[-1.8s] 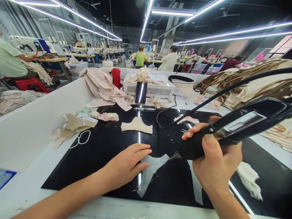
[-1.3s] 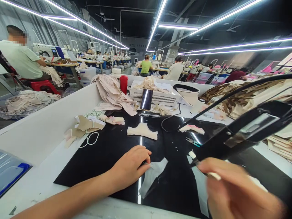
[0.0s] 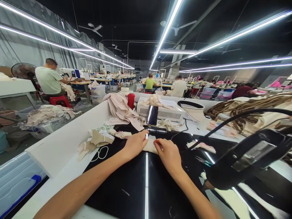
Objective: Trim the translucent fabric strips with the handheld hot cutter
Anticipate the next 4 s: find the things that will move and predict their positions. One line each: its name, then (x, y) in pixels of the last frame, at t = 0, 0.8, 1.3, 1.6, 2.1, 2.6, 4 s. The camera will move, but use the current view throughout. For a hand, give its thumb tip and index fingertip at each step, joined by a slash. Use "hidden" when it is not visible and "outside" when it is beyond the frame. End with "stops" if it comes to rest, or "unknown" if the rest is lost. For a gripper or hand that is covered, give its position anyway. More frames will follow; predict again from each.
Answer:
translucent fabric strip: (217, 202) (217, 202) (217, 210) (219, 213) outside outside (170, 217)
left hand: (152, 141)/(149, 135) (152, 154)/(157, 152) (186, 214)/outside outside outside/(206, 218) outside/(166, 214) (172, 199)/(170, 206)
right hand: (153, 144)/(156, 141) (176, 218)/outside outside outside outside outside outside

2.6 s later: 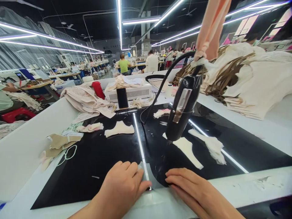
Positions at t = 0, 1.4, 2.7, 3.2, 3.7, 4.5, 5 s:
translucent fabric strip: (154, 182) (141, 178) (132, 169) stops
translucent fabric strip: (212, 145) (212, 145) (212, 145) (197, 134) (196, 133) (228, 136) (233, 137)
left hand: (149, 179)/(140, 177) (142, 165)/(141, 170) (127, 148)/(127, 146) stops
right hand: (175, 186)/(164, 182) (161, 173)/(158, 181) (191, 156)/(187, 158) (194, 138)/(196, 135) (195, 137)/(198, 134) (227, 124)/(226, 123) (232, 120)/(226, 125)

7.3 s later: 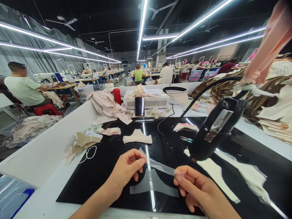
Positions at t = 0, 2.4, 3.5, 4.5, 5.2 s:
translucent fabric strip: (157, 165) (154, 187) (154, 184) (155, 183) (156, 180)
left hand: (150, 159)/(145, 162) (162, 172)/(155, 179) (149, 182)/(149, 180) (147, 180)/(148, 179) (157, 187)/(159, 187)

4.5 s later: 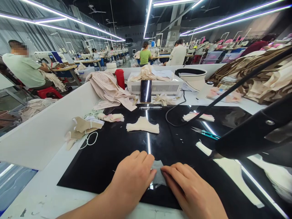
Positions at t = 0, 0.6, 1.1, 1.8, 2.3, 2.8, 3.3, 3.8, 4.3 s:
black handheld hot cutter: (258, 134) (258, 134) (258, 134) (255, 121) (232, 130) (232, 130) (223, 130) (217, 128) (283, 156)
translucent fabric strip: (158, 175) (160, 172) (168, 180) (171, 185) stops
translucent fabric strip: (158, 172) (160, 169) (168, 179) (171, 184) stops
left hand: (150, 168)/(151, 167) (160, 176)/(162, 176) (162, 182)/(162, 183) (160, 183)/(162, 187) (163, 185)/(166, 184) (163, 185)/(165, 184) (164, 185)/(166, 185) (168, 186)/(166, 187) (165, 186)/(168, 183)

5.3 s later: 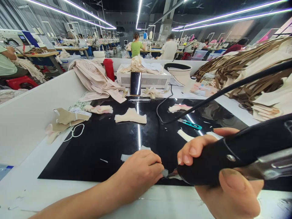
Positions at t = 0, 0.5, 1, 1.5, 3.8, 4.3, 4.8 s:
black handheld hot cutter: (244, 155) (253, 154) (245, 149) (245, 154) hidden hidden (181, 136)
translucent fabric strip: (146, 150) (146, 150) (146, 150) (146, 150) (146, 160) stops
translucent fabric strip: (146, 149) (146, 149) (146, 149) (146, 149) (147, 159) stops
left hand: (163, 173)/(162, 173) (161, 171)/(161, 175) (160, 172)/(161, 176) (161, 174)/(161, 178) (121, 167)/(128, 162) stops
right hand: (226, 164)/(218, 134) (236, 162)/(226, 130) (215, 152)/(215, 131) (215, 158)/(213, 134) unknown

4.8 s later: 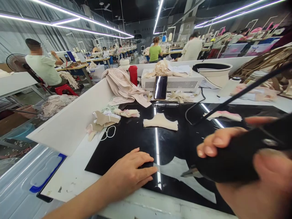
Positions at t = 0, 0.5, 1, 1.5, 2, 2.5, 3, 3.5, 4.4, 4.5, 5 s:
black handheld hot cutter: (251, 152) (206, 128) (207, 128) (213, 135) (257, 141) outside outside (252, 136) (250, 140) (250, 141) (247, 154)
translucent fabric strip: (178, 170) (172, 172) (172, 172) (171, 174) (177, 171) (179, 176) (178, 176) (178, 178) (175, 181) (174, 181) (163, 185)
translucent fabric strip: (178, 169) (172, 172) (172, 172) (171, 173) (177, 170) (179, 175) (178, 175) (178, 177) (175, 180) (174, 180) (163, 184)
left hand: (152, 176)/(157, 171) (156, 178)/(160, 172) (156, 178)/(160, 172) (152, 169)/(155, 169) (152, 175)/(158, 172) (164, 183)/(175, 169) (163, 194)/(176, 167) (167, 201)/(178, 167) (164, 203)/(180, 164) (163, 202)/(179, 161) (164, 201)/(175, 169)
right hand: (249, 141)/(247, 122) (182, 133)/(188, 120) (179, 131)/(187, 121) (182, 138)/(188, 126) (227, 144)/(224, 123) (265, 165)/(250, 140) (263, 167)/(251, 140) (220, 141)/(219, 123) (210, 150)/(210, 128) (206, 151)/(208, 130) (198, 160)/(199, 138)

